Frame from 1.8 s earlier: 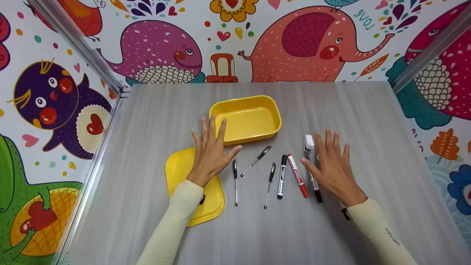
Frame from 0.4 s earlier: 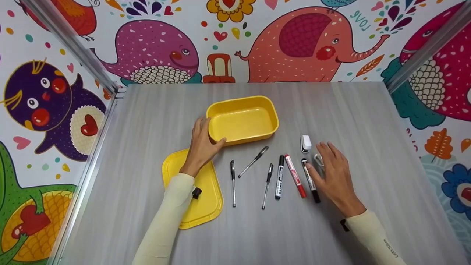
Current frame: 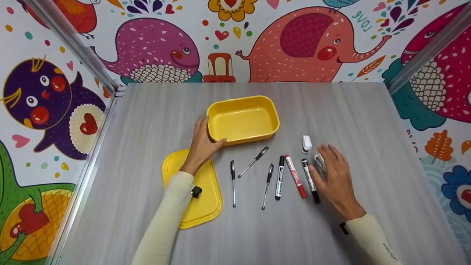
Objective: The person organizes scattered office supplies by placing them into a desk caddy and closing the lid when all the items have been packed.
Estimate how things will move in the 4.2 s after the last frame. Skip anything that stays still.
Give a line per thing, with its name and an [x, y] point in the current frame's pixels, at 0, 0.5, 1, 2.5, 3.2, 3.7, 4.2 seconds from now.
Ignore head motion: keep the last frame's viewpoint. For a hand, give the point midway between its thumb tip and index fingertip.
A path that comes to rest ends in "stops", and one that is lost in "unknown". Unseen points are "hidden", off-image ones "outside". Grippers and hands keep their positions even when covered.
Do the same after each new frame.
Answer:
right hand: [314, 161] [314, 163] [318, 164] [311, 175] [309, 179] [308, 181] [309, 182]

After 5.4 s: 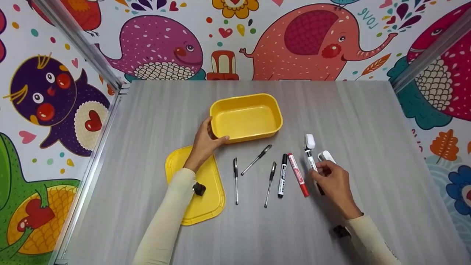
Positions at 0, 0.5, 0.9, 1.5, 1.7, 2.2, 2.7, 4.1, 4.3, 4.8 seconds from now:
white marker with black cap: [315, 172] [315, 167] [313, 160] [307, 151] [304, 148] [297, 139] [292, 130] [264, 118] [258, 120] [245, 122]
right hand: [313, 173] [313, 169] [311, 163] [306, 154] [302, 150] [295, 142] [290, 133] [262, 122] [258, 125] [245, 127]

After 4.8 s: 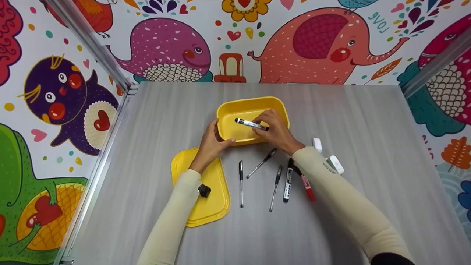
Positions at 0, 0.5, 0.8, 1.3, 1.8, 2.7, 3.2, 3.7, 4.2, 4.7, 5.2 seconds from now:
white marker with black cap: [252, 124] [246, 128] [246, 130] [243, 135] [245, 140] stops
right hand: [252, 130] [245, 133] [243, 135] [242, 139] [243, 127] [263, 126] [271, 140] [279, 150] [285, 161] [290, 164] [298, 168]

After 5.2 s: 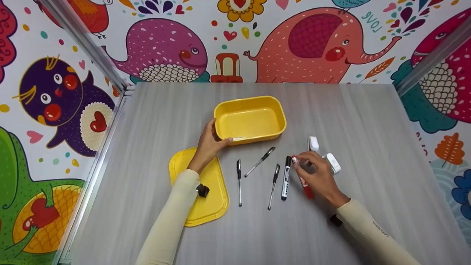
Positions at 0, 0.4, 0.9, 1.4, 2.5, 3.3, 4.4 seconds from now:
white marker with red cap: [302, 177] [302, 177] [302, 177] [302, 176] [302, 172] [304, 169] [301, 152]
right hand: [295, 166] [298, 170] [300, 173] [299, 175] [299, 175] [300, 169] [296, 152]

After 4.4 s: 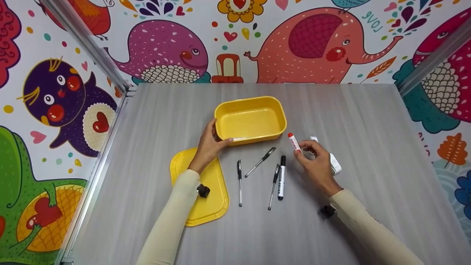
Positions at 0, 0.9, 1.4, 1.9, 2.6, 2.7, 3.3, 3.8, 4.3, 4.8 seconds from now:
white marker with red cap: [300, 152] [286, 129] [281, 124] [273, 120] [260, 119] [258, 119] [248, 123] [240, 128] [239, 130] [240, 133]
right hand: [296, 152] [283, 130] [277, 126] [268, 122] [256, 121] [255, 122] [244, 127] [232, 130] [232, 132] [244, 122]

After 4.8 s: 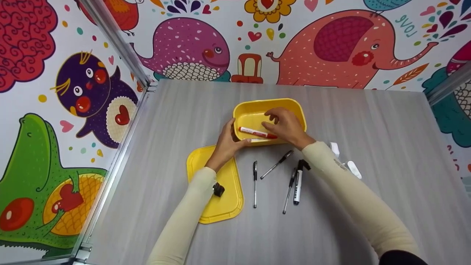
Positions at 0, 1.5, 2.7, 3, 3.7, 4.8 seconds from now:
right hand: [262, 123] [296, 144] [313, 173] [311, 178] [305, 189] [299, 187]

